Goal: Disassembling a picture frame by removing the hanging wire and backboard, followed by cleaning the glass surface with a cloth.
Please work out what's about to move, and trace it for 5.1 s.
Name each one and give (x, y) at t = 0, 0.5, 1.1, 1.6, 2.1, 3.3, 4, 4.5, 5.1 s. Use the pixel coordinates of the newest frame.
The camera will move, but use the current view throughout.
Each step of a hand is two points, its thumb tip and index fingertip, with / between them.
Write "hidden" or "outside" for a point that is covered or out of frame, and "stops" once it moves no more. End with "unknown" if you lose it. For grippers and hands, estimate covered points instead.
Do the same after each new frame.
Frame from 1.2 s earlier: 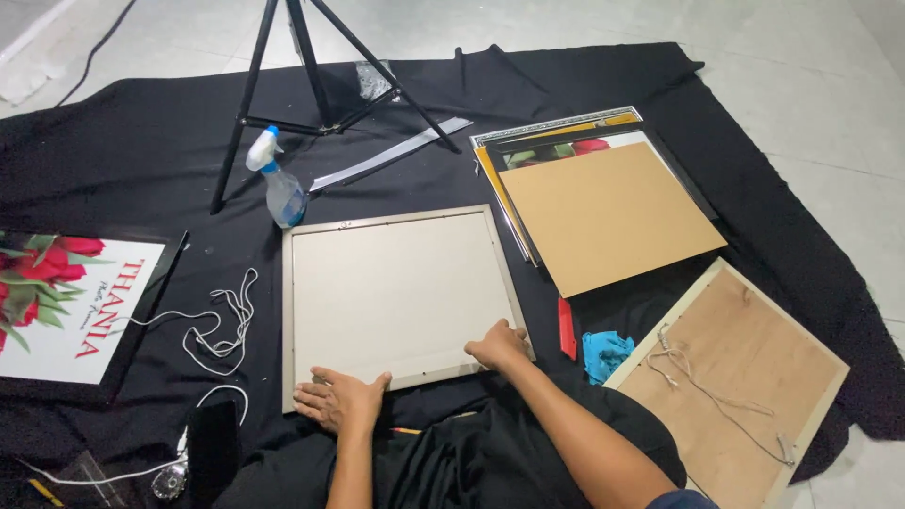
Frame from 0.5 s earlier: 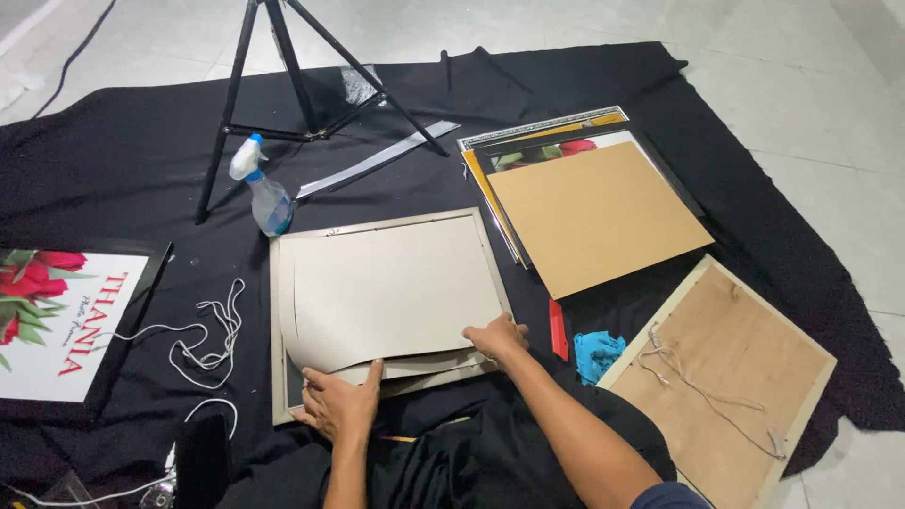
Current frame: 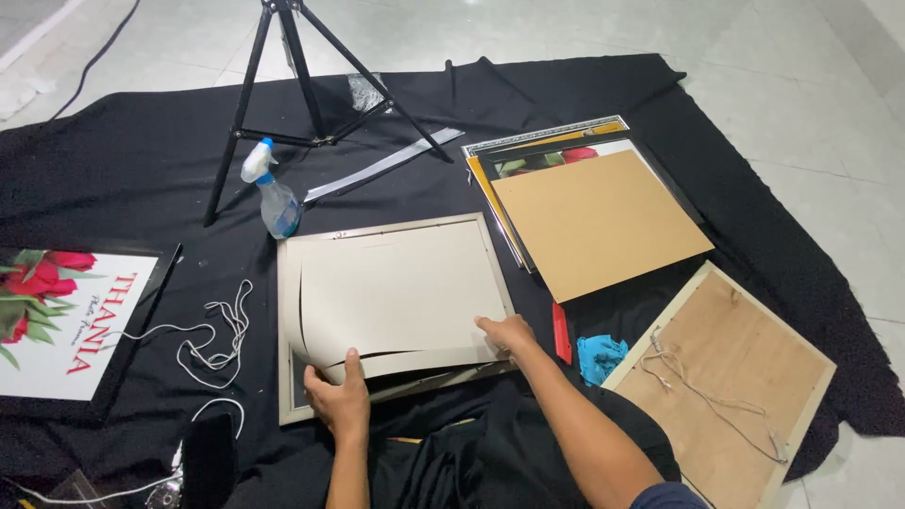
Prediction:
cream paper backing sheet with mat: (396, 301) (394, 308) (379, 323) (381, 335) (461, 239) (610, 230) stops
blue cleaning cloth: (600, 358) (600, 358) (600, 358) (600, 358) (600, 358) (600, 358) (600, 358) (600, 358) (578, 375)
left hand: (353, 354)/(311, 370) (312, 360)/(293, 378) (270, 386)/(271, 380) (256, 396)/(260, 382) (289, 373)/(286, 350) (357, 386)/(350, 369) (233, 424)/(192, 416) (301, 403)/(273, 381) (292, 402)/(263, 390)
right hand: (480, 322)/(504, 337) (482, 322)/(507, 336) (495, 312)/(493, 321) (490, 308)/(483, 313) (570, 277)/(560, 258) (466, 331)/(493, 293) (441, 377)/(446, 353) (516, 336)/(522, 330) (578, 361)/(583, 356)

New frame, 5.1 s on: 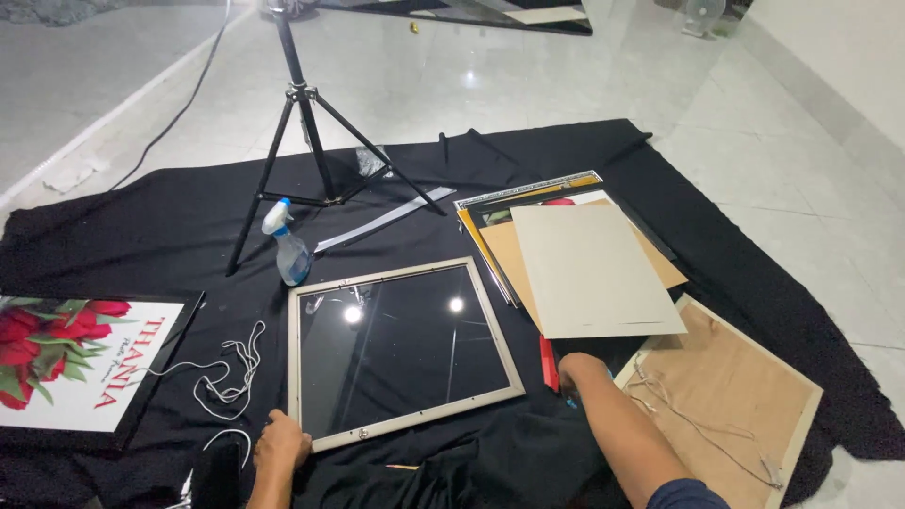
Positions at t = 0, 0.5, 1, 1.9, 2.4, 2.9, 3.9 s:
blue cleaning cloth: (571, 397) (576, 381) (561, 379) (398, 410) (456, 357) (390, 340) (590, 381)
left hand: (303, 436)/(276, 426) (306, 424)/(285, 415) (310, 423)/(288, 414) (392, 410)/(405, 408) (378, 388)/(347, 371) (361, 390)/(337, 365) (333, 400)/(299, 368)
right hand: (571, 386)/(577, 382) (571, 363)/(577, 364) (551, 349)/(557, 352) (404, 400)/(394, 381) (440, 366)/(445, 343) (387, 342)/(376, 323) (593, 335)/(604, 302)

